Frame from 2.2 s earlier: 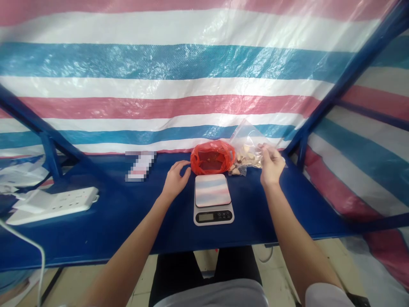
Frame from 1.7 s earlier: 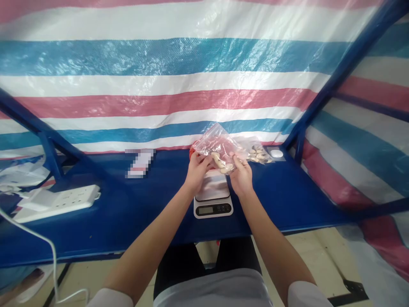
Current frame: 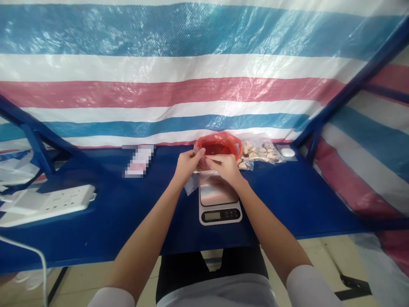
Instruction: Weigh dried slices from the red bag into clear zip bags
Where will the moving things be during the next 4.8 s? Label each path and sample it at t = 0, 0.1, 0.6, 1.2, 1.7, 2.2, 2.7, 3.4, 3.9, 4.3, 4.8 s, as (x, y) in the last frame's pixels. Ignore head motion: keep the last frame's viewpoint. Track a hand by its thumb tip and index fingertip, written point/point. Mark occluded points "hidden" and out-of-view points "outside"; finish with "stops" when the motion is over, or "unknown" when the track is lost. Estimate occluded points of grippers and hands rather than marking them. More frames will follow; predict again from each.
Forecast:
left hand: (206, 150)/(204, 161) (205, 151)/(203, 161) (204, 158)/(203, 165) (205, 162)/(205, 169) (204, 160)/(202, 170) (204, 160)/(201, 168) (206, 161)/(202, 168) (207, 162)/(203, 169) (205, 163)/(202, 170) (206, 163)/(203, 171) (201, 164)/(198, 171)
right hand: (207, 160)/(202, 160) (207, 161)/(202, 164) (205, 161)/(202, 166) (207, 165)/(204, 169) (207, 166)/(204, 173) (206, 166)/(204, 171) (206, 167)/(205, 171) (207, 169)/(207, 174) (207, 168)/(205, 171) (209, 168)/(207, 172) (215, 162)/(213, 164)

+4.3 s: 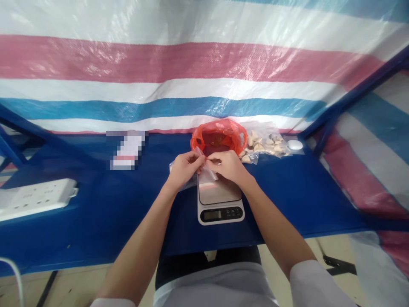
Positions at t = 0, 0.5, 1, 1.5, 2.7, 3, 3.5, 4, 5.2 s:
clear zip bag: (197, 172) (199, 166) (191, 159) (189, 157) (194, 130) (201, 127) (206, 125) (201, 122) (204, 119)
left hand: (206, 157)/(202, 165) (200, 158)/(196, 166) (194, 157)/(192, 163) (188, 152)/(187, 160) (184, 141)/(176, 137) (190, 136)/(182, 126) (193, 128)/(188, 119) (184, 120)/(187, 110) (196, 107)/(196, 106)
right hand: (209, 162)/(207, 166) (215, 154)/(213, 157) (206, 157)/(204, 160) (203, 151)/(205, 157) (218, 124)/(215, 123) (236, 114)/(229, 119) (225, 122)/(224, 125) (219, 122)/(216, 122) (221, 124)/(218, 123)

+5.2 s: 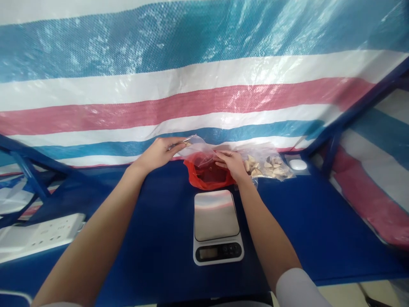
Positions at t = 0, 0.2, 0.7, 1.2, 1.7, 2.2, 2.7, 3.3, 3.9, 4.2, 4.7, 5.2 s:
clear zip bag: (199, 151) (199, 151) (198, 151) (199, 155) (198, 154) (197, 149) (197, 148) (196, 148) (197, 147) (198, 146) (200, 151) (188, 179)
left hand: (188, 146)/(191, 141) (187, 144)/(192, 140) (193, 143)/(192, 141) (193, 147)/(192, 144) (194, 142)/(195, 144) (190, 138)/(189, 140) (186, 141)/(184, 139) (183, 137)/(184, 138) (182, 137)/(183, 137) (181, 135)/(182, 135) (179, 145)/(180, 144) (172, 186)/(172, 177)
right hand: (216, 152)/(214, 151) (215, 153)/(213, 153) (216, 156)/(212, 156) (216, 158)/(214, 160) (216, 160)/(213, 160) (213, 161)/(214, 159) (214, 158)/(214, 156) (215, 156)/(213, 156) (218, 154)/(215, 155) (221, 152)/(218, 154) (217, 162)/(216, 162) (207, 165)/(208, 161)

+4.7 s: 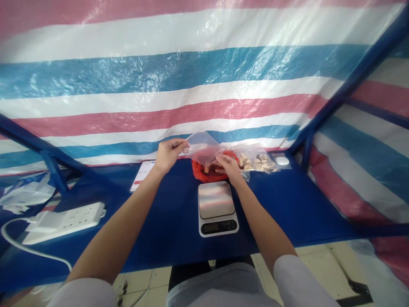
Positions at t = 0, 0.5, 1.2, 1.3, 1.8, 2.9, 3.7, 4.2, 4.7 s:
clear zip bag: (203, 148) (194, 170) (175, 175) (175, 173) (176, 176) stops
left hand: (189, 143)/(188, 143) (183, 173)/(181, 169) (178, 190)/(180, 184) (181, 192)/(184, 185) (181, 192)/(182, 186) (183, 192)/(183, 182) (192, 184)/(189, 174) unknown
right hand: (217, 157)/(216, 158) (209, 158)/(209, 156) (174, 156)/(171, 155) (173, 156)/(170, 156) (179, 176)/(178, 176) (191, 179)/(185, 178) (248, 172)/(243, 164) (250, 168)/(243, 162) (253, 162)/(250, 156)

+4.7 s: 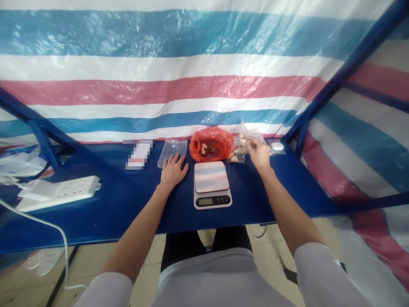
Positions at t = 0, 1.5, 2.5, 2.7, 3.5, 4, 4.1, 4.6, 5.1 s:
clear zip bag with dried slices: (250, 140) (191, 150) (195, 159) (194, 161) (201, 164) stops
left hand: (187, 164)/(185, 156) (187, 150)/(181, 141) (194, 148)/(193, 156) (196, 144)/(196, 156) (200, 153)/(199, 159) (201, 155)/(200, 163) stops
right hand: (248, 143)/(246, 138) (213, 149)/(211, 142) (203, 150)/(198, 148) (200, 152)/(196, 151) (201, 158)/(200, 156) (202, 158)/(201, 160) stops

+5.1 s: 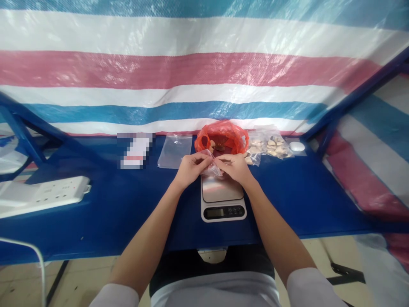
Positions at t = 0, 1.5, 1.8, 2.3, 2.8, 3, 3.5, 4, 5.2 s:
clear zip bag with dried slices: (212, 166) (210, 163) (207, 162) (204, 157) (215, 143) (218, 142) (223, 126) (216, 129) (209, 129)
left hand: (214, 159)/(212, 166) (210, 156)/(206, 163) (202, 157)/(195, 163) (201, 155)/(194, 149) (206, 156)/(203, 148) (207, 151)/(202, 145) (216, 126)/(206, 124) (205, 126)/(201, 121) (203, 124)/(202, 124)
right hand: (215, 161)/(213, 163) (214, 158)/(212, 161) (218, 156)/(217, 159) (216, 149)/(215, 152) (226, 127)/(222, 129) (234, 130)/(229, 130) (250, 120)/(242, 124) (226, 126)/(223, 131) (220, 135)/(218, 138)

